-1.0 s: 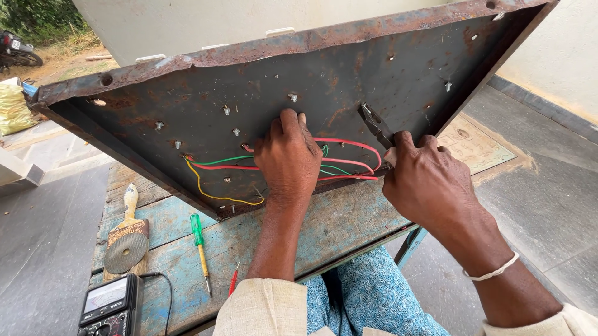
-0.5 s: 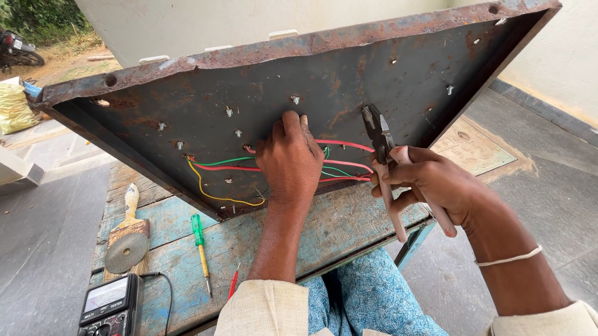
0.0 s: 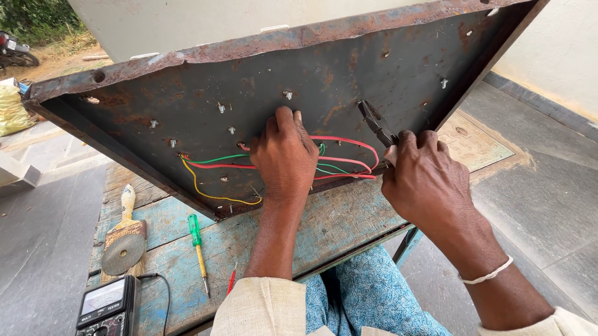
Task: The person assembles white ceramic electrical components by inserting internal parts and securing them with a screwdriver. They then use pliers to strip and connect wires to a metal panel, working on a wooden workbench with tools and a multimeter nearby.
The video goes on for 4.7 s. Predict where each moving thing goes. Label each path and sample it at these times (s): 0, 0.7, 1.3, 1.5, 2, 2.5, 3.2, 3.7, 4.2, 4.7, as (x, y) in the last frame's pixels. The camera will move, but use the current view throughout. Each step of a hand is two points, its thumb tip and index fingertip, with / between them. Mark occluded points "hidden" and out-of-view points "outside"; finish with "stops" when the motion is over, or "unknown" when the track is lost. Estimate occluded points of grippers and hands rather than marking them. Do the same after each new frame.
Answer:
pliers with pink handles: (390, 149) (389, 151) (399, 154) (430, 146) (445, 141) (460, 136) (449, 138) (452, 140) (454, 134) (457, 134)
right hand: (393, 168)/(410, 146) (385, 165)/(398, 144) (394, 165)/(388, 162) (414, 163)/(413, 157) (431, 150)/(434, 145) (461, 140)/(435, 133) (444, 144)/(434, 142) (450, 138)/(434, 137) (441, 150)/(441, 144) (451, 140)/(443, 142)

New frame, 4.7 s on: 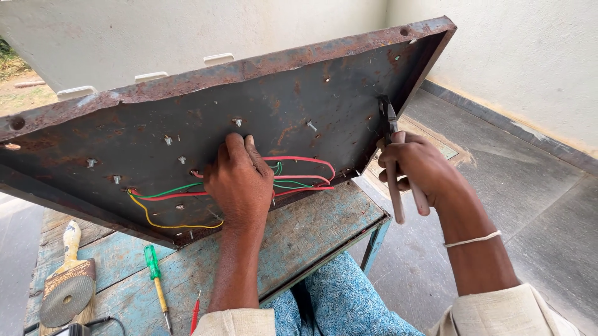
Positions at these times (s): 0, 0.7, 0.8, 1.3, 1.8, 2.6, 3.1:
pliers with pink handles: (394, 144) (334, 171) (330, 176) (288, 178) (286, 176) (283, 176) (293, 194)
left hand: (249, 138)/(244, 146) (251, 139)/(247, 148) (251, 139)/(247, 148) (254, 146)/(248, 150) (262, 155)/(250, 152) (257, 147)/(250, 155) (250, 149)/(247, 151)
right hand: (390, 150)/(385, 151) (333, 180)/(319, 175) (327, 186)/(318, 178) (282, 205)/(284, 171) (290, 192)/(285, 186) (291, 186)/(273, 187) (289, 203)/(285, 201)

